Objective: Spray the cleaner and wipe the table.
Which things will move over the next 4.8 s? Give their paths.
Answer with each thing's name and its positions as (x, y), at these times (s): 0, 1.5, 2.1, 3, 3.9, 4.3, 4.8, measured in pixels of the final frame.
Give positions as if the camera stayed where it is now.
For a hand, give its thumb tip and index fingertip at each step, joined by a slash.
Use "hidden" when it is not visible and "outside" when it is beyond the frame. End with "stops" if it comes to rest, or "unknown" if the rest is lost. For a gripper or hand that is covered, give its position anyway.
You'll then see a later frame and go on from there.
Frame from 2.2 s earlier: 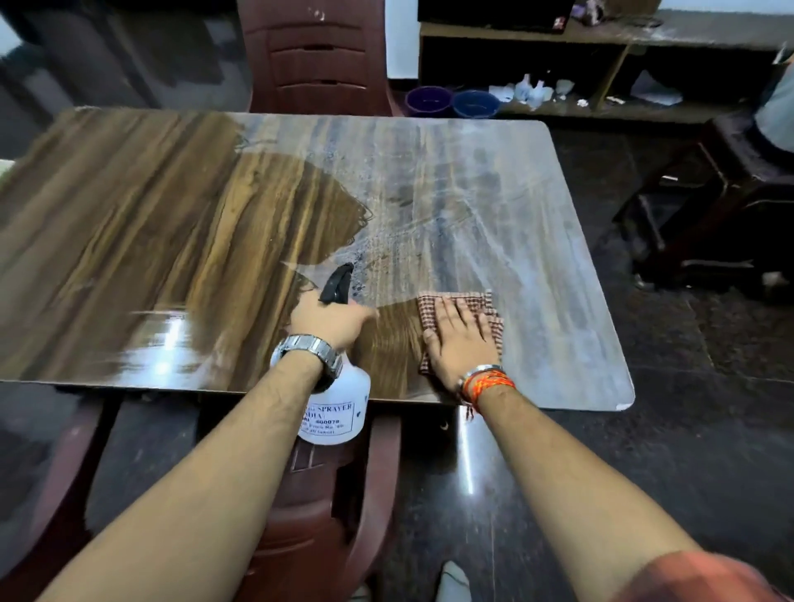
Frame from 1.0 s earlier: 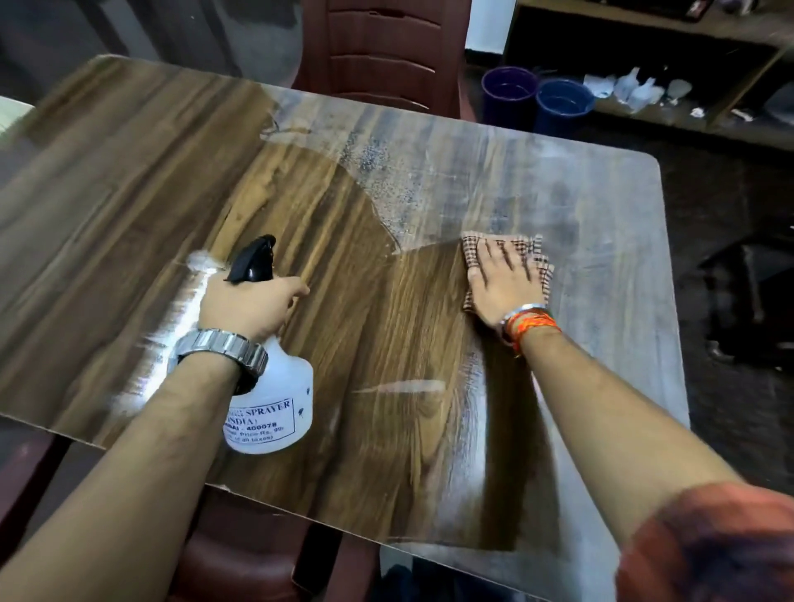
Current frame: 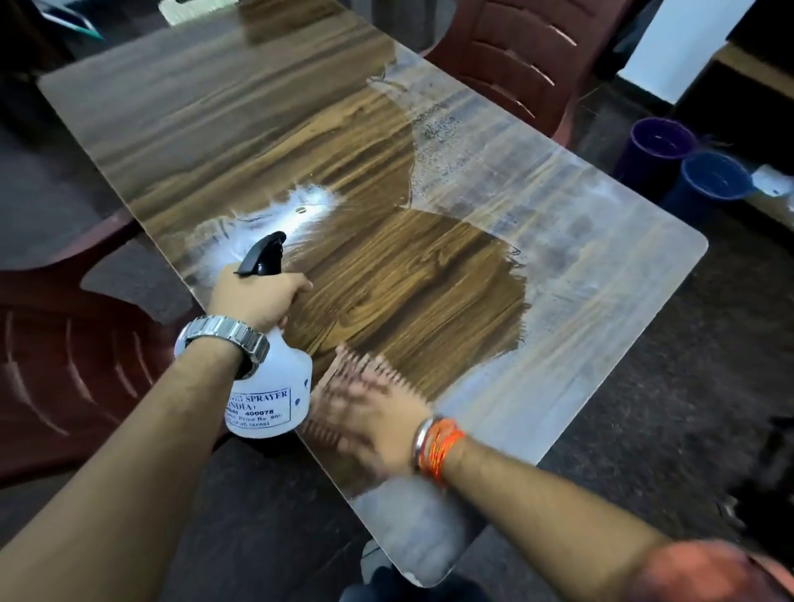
white spray bottle with black trigger: (268, 362) (460, 560) (545, 315) (505, 233) (433, 190) (421, 156) (426, 152)
red checkered cloth: (354, 397) (570, 329) (557, 283) (544, 234) (455, 115) (412, 75) (382, 62)
left hand: (310, 281)/(295, 293) (456, 436)/(450, 462) (540, 227)/(536, 251) (498, 174)/(497, 177) (406, 136)/(406, 151) (399, 107)/(400, 121) (402, 114)/(403, 123)
right hand: (346, 431)/(324, 399) (541, 348)/(534, 312) (549, 307)/(522, 281) (529, 249)/(508, 228) (432, 131)/(423, 112) (410, 84)/(399, 74) (380, 75)/(364, 64)

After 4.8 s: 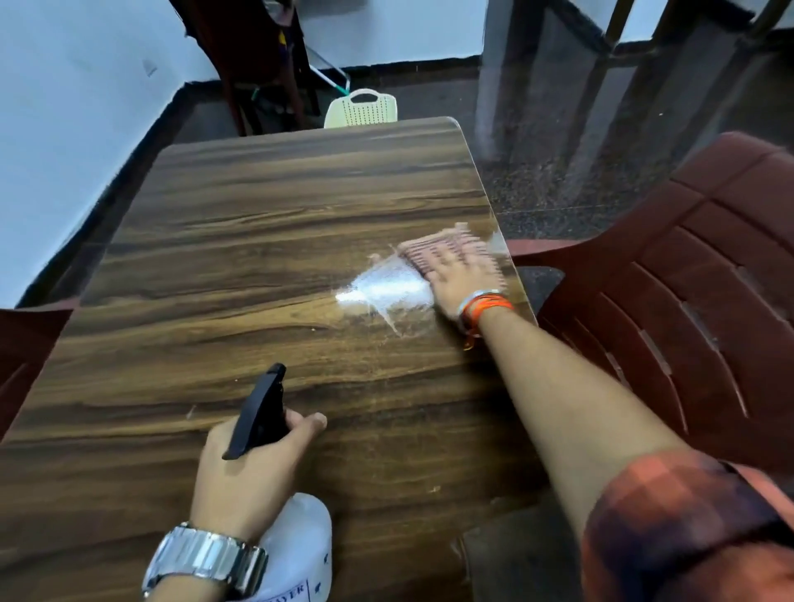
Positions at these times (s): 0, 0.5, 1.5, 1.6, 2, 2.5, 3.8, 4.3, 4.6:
white spray bottle with black trigger: (285, 524) outside outside outside outside hidden hidden hidden hidden
red checkered cloth: (449, 258) (436, 370) (585, 496) (572, 501) outside outside outside outside outside
left hand: (322, 412)/(306, 433) (324, 478)/(306, 504) outside outside outside unknown
right hand: (434, 274)/(427, 250) (421, 403)/(403, 366) (572, 536)/(587, 478) (552, 543)/(562, 485) outside outside outside outside outside

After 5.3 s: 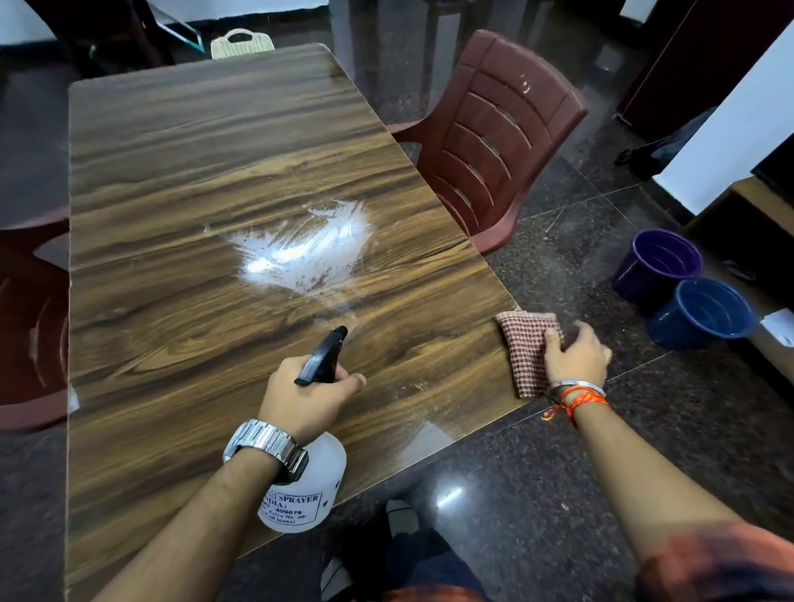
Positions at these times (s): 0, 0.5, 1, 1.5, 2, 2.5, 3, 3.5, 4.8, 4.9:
white spray bottle with black trigger: (308, 462) (309, 456) (310, 453) (283, 373) (240, 341) (227, 306) (202, 289) (199, 346) (130, 517) (152, 508)
red checkered cloth: (530, 351) (499, 329) (496, 365) (372, 310) (292, 282) (279, 222) (322, 164) (308, 207) (370, 404) (424, 389)
left hand: (359, 373)/(343, 390) (357, 369)/(342, 388) (348, 364)/(334, 382) (316, 302)/(303, 311) (263, 275)/(256, 284) (248, 248)/(241, 257) (221, 244)/(216, 247) (211, 293)/(210, 293) (170, 419)/(168, 426) (189, 414)/(188, 421)
right hand: (554, 327)/(570, 329) (460, 335)/(462, 306) (461, 370)/(463, 343) (342, 339)/(327, 316) (263, 323)/(251, 318) (257, 245)/(242, 230) (294, 163)/(304, 152) (283, 215)/(281, 200) (343, 431)/(348, 404) (396, 406)/(405, 381)

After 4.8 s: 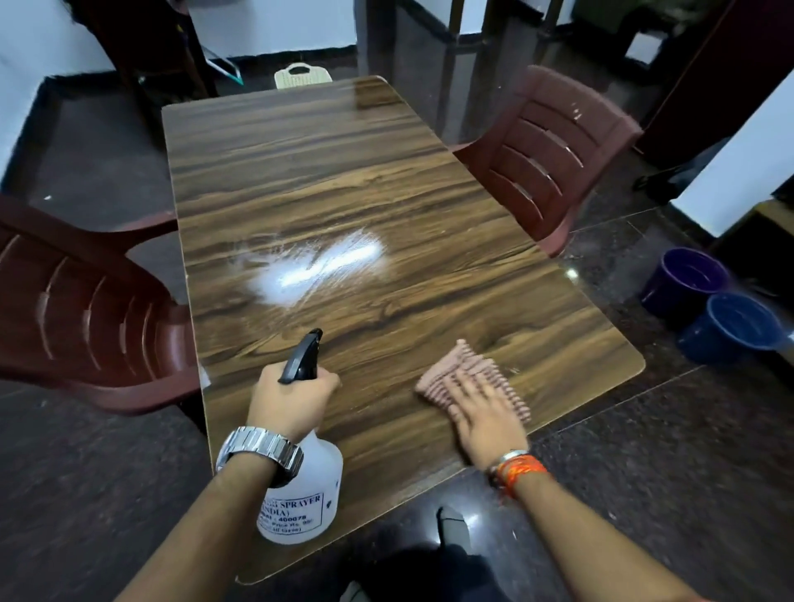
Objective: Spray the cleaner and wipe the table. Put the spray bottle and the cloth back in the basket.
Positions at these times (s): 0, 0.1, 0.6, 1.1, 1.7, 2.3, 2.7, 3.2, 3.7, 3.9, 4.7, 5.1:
white spray bottle with black trigger: (303, 465) (325, 457) (411, 395) (323, 450) outside outside outside outside outside outside outside (272, 22)
red checkered cloth: (473, 385) (520, 373) (543, 369) (384, 422) (211, 467) outside outside outside (41, 45) (97, 34) (286, 55) (313, 93)
left hand: (330, 381)/(324, 389) (344, 378)/(339, 386) (400, 332)/(400, 339) (313, 377)/(315, 383) (86, 456)/(58, 438) outside outside outside outside (38, 26)/(44, 13) (243, 25)/(255, 14) (288, 63)/(300, 55)
right hand: (452, 409)/(448, 386) (499, 386)/(498, 368) (525, 368)/(521, 357) (379, 506)/(346, 468) (210, 457)/(201, 454) outside outside outside (2, 23)/(16, 25) (63, 11)/(77, 14) (266, 34)/(272, 34) (300, 71)/(307, 71)

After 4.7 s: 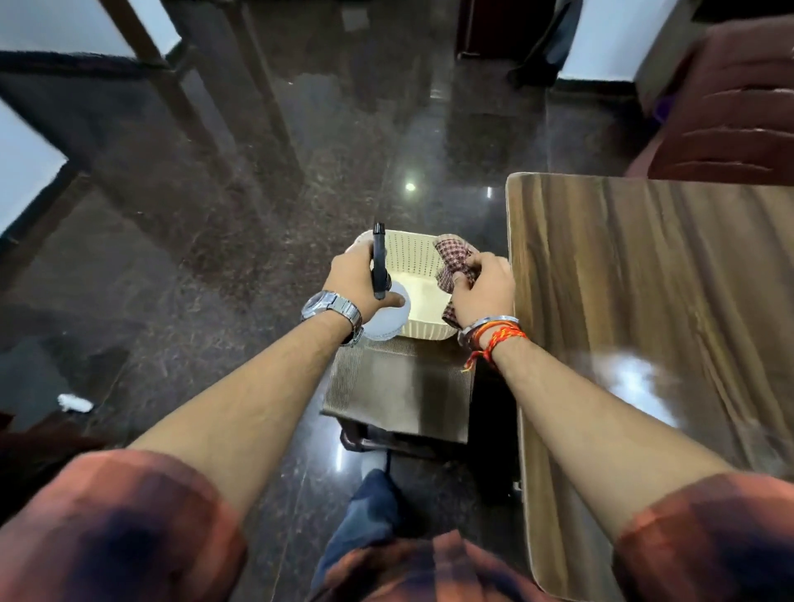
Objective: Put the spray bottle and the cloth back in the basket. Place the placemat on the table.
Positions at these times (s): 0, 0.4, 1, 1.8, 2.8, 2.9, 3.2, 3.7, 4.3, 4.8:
white spray bottle with black trigger: (383, 298) (384, 262) (382, 276) stops
red checkered cloth: (454, 271) (435, 271) (427, 299) (434, 302) stops
grey-brown woven placemat: (401, 387) (401, 387) (401, 387) (393, 370) (398, 369) (405, 364) (420, 395) (767, 482) outside outside
left hand: (408, 304)/(383, 263) (398, 275)/(388, 246) (389, 291)/(385, 260) (364, 347)/(361, 344) (368, 383)/(368, 374) (398, 375)/(397, 368) (442, 342)/(438, 340) (732, 406)/(765, 272) outside outside
right hand: (464, 276)/(466, 265) (438, 267)/(441, 258) (423, 298)/(432, 290) (418, 344)/(422, 347) (420, 379)/(427, 370) (422, 371)/(423, 365) (480, 350)/(478, 348) outside outside outside

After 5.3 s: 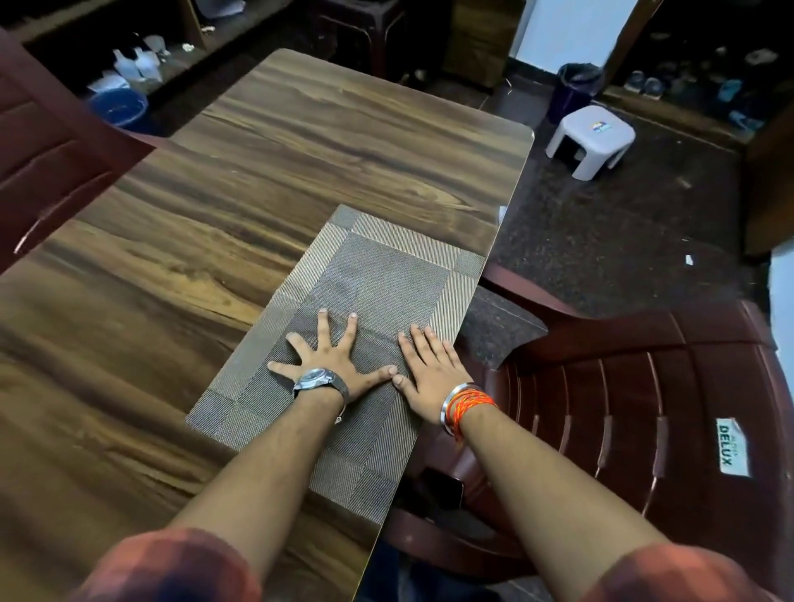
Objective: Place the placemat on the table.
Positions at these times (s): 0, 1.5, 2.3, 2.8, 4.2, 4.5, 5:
left hand: (400, 369)/(355, 315) outside outside outside outside outside outside
right hand: (396, 372)/(403, 329) outside outside outside outside outside outside

